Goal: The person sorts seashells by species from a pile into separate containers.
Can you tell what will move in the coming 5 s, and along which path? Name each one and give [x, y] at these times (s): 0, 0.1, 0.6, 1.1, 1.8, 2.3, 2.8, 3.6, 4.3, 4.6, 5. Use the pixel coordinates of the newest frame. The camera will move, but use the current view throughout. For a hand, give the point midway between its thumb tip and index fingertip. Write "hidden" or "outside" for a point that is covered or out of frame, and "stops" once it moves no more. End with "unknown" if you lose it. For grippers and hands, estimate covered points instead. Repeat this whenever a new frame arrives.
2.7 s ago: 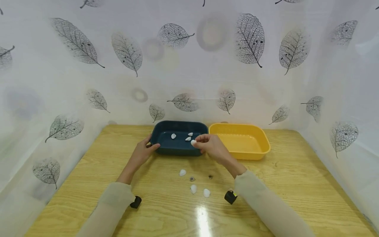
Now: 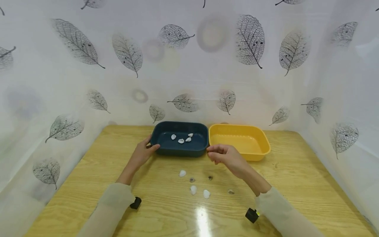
white seashell: [207, 194] [207, 194] [207, 194] [207, 194] [207, 194] [207, 194] [207, 195] [208, 194] [213, 180] [214, 169] [211, 159]
right hand: [207, 153] [208, 155] [212, 165] [210, 179] [206, 193] [206, 195] [205, 196] [207, 196] [212, 182] [213, 171] [210, 161]

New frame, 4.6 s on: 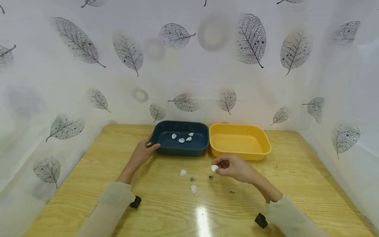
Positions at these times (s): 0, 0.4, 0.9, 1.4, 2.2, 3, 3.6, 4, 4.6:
white seashell: [214, 169] [211, 159] [205, 146] [202, 135] [196, 138] [199, 145] stops
right hand: [214, 170] [211, 161] [204, 147] [200, 135] [196, 129] [197, 139] [192, 157] [188, 164] [183, 171]

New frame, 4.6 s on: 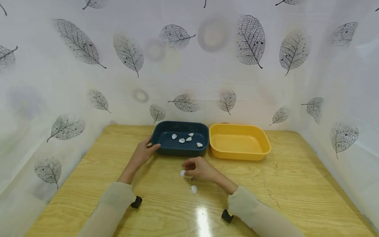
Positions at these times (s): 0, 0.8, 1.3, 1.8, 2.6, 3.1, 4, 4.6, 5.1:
white seashell: [182, 173] [183, 173] [183, 174] [183, 173] [182, 155] [184, 145] [179, 145] stops
right hand: [183, 171] [182, 174] [182, 175] [182, 175] [182, 156] [184, 145] [180, 132] [189, 137] [196, 152]

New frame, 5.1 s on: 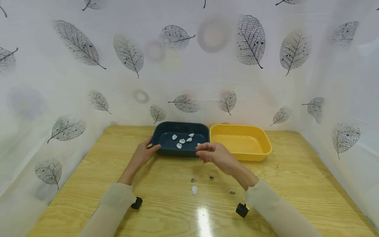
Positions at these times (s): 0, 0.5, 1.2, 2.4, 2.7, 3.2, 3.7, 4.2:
right hand: [196, 152] [200, 165] [199, 182] [195, 193] [194, 193] [194, 193] [196, 194] [195, 197]

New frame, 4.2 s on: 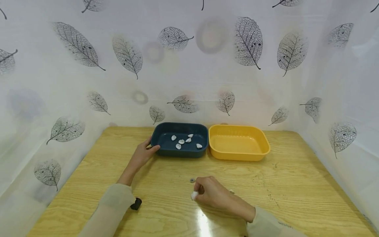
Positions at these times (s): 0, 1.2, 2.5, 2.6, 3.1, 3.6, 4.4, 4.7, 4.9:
white seashell: [194, 196] [196, 171] [190, 135] hidden hidden hidden hidden hidden hidden
right hand: [194, 197] [197, 173] [190, 134] [190, 134] [200, 130] [215, 130] [234, 141] [236, 150] [236, 157]

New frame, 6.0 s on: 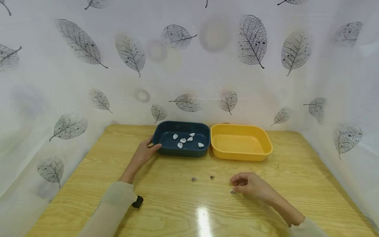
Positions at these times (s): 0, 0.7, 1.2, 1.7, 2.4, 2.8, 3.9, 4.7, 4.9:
small grayish spiral shell: [232, 192] [232, 191] [231, 192] [231, 190] [238, 167] [242, 153] [243, 134] [240, 139] [240, 139]
right hand: [231, 187] [230, 193] [230, 194] [231, 193] [238, 168] [242, 156] [243, 135] stops

